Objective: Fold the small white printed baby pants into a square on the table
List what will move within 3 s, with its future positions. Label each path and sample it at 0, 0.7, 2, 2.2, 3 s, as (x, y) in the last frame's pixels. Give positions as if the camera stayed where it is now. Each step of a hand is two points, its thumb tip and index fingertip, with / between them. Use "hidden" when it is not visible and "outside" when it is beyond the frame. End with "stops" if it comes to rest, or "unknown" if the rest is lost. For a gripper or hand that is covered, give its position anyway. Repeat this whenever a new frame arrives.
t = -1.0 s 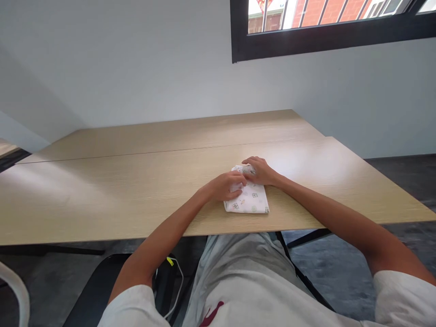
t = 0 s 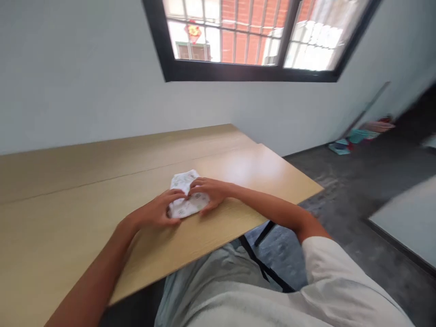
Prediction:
small white printed baby pants: (187, 194) (183, 189) (191, 204) (190, 203) (187, 205)
left hand: (179, 220)/(188, 198) (173, 188)/(175, 195) (188, 208)/(186, 193) (188, 205)/(188, 195) (184, 207)/(184, 189)
right hand: (200, 216)/(188, 199) (194, 200)/(188, 196) (194, 190)/(192, 193) (194, 188)/(191, 191) (202, 230)/(188, 201)

